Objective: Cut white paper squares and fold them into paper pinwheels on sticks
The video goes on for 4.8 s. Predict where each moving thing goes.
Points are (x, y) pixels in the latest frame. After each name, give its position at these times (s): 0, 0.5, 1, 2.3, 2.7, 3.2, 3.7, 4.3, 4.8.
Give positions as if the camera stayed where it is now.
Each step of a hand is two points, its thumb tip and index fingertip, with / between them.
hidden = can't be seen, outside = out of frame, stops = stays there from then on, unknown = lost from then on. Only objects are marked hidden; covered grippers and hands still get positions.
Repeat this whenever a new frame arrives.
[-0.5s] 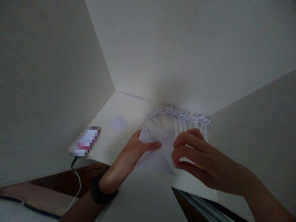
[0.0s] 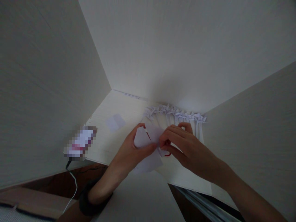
white paper square folded into a pinwheel: (150, 147) (154, 142) (154, 139) (154, 137) (151, 134) (152, 132) (154, 135) (151, 132) (151, 132)
left hand: (157, 143)/(151, 133) (159, 146)/(156, 131) (159, 143)/(151, 129) (152, 135)/(147, 131) (152, 136)/(148, 130) (152, 133)/(147, 130) (151, 135)/(149, 131) (156, 133)/(151, 126) (154, 132)/(148, 127)
right hand: (163, 143)/(164, 150) (162, 141)/(162, 144) (161, 139)/(162, 138) (178, 128)/(176, 130) (161, 146)/(160, 148) (175, 130)/(165, 140) (166, 138)/(168, 142) (159, 128)/(162, 133) (161, 129)/(161, 138)

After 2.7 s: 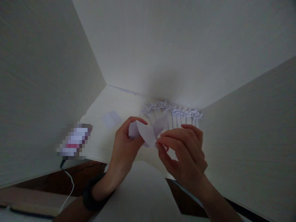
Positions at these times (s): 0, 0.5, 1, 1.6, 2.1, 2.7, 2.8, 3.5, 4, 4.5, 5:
white paper square folded into a pinwheel: (148, 131) (149, 129) (151, 132) (148, 129) (148, 129) (149, 129) (148, 129) (147, 131) (150, 132) (140, 126) (148, 129)
right hand: (158, 144)/(157, 145) (174, 126)/(163, 137) (164, 136)/(166, 139) (156, 125)/(159, 130) (159, 126)/(159, 135) (159, 131)/(160, 143) (157, 132)/(157, 140) (154, 126)/(158, 132) (160, 133)/(160, 134) (141, 127)/(141, 130) (153, 133)/(154, 135)

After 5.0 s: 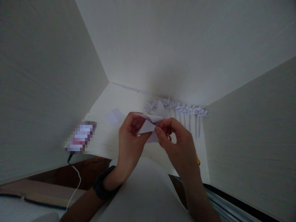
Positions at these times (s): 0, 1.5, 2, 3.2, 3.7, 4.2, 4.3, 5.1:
left hand: (155, 128)/(148, 121) (151, 122)/(142, 121) (152, 123)/(142, 119) (151, 123)/(141, 120) (150, 123)/(140, 122) (149, 122)/(139, 122) (149, 122)/(139, 121) (154, 128)/(140, 119)
right hand: (158, 129)/(158, 131) (148, 141)/(148, 141) (155, 138)/(154, 143) (160, 132)/(169, 128) (158, 141)/(171, 125) (149, 143)/(148, 144) (149, 143)/(148, 145) (159, 126)/(159, 128)

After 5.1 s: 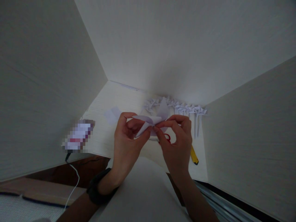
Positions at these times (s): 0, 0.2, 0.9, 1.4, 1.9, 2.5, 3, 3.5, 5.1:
white paper square folded into a pinwheel: (153, 123) (153, 124) (112, 128) (88, 128) (100, 107) (130, 110) (125, 112) (135, 123) (135, 129)
left hand: (152, 128)/(138, 118) (151, 130)/(139, 121) (113, 129)/(102, 130) (85, 128)/(78, 133) (97, 109)/(87, 109) (126, 115)/(123, 111) (121, 119)/(121, 114) (126, 130)/(132, 123) (123, 141)/(133, 135)
right hand: (158, 126)/(158, 128) (155, 127)/(157, 129) (131, 125)/(132, 122) (82, 115)/(82, 112) (119, 97)/(118, 97) (137, 118)/(136, 116) (134, 122)/(133, 130) (130, 131)/(124, 142) (143, 142)/(142, 151)

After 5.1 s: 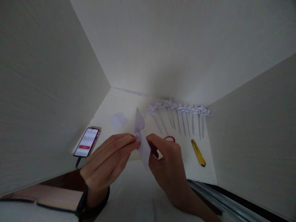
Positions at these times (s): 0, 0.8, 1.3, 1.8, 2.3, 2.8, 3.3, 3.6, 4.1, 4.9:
white paper square folded into a pinwheel: (141, 137) (138, 132) (142, 136) (144, 136) (147, 141) (144, 130) (149, 132) (148, 130) (148, 131) (148, 133)
left hand: (130, 149)/(139, 144) (134, 135)/(136, 132) (129, 139)/(144, 138) (133, 141)/(142, 138) (134, 148)/(147, 145) (143, 131)/(143, 128) (149, 137)/(150, 127) (148, 137)/(149, 130) (151, 139)/(148, 129) (149, 137)/(151, 129)
right hand: (148, 149)/(149, 157) (143, 140)/(143, 151) (144, 144)/(144, 158) (142, 144)/(142, 160) (150, 146)/(152, 159) (151, 135)/(150, 141) (156, 135)/(155, 142) (154, 134)/(153, 141) (154, 134)/(153, 142) (153, 139)/(154, 149)

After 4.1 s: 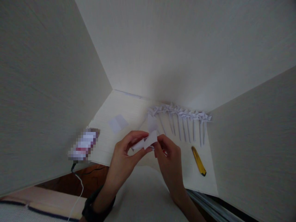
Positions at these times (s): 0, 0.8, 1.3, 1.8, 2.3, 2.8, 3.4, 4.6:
white paper square folded into a pinwheel: (148, 138) (148, 140) (151, 139) (152, 141) (151, 132) (154, 134) (155, 139) (154, 156)
left hand: (151, 146)/(148, 136) (149, 144)/(152, 136) (150, 142)/(153, 140) (151, 143)/(153, 141) (148, 132)/(144, 124) (153, 135)/(153, 134) (155, 140)/(157, 139) (154, 149)/(161, 149)
right hand: (154, 141)/(153, 149) (153, 147)/(154, 157) (153, 148)/(154, 156) (154, 149)/(157, 160) (156, 147)/(162, 159) (158, 145)/(164, 157) (160, 145)/(155, 153) (163, 155)/(156, 161)

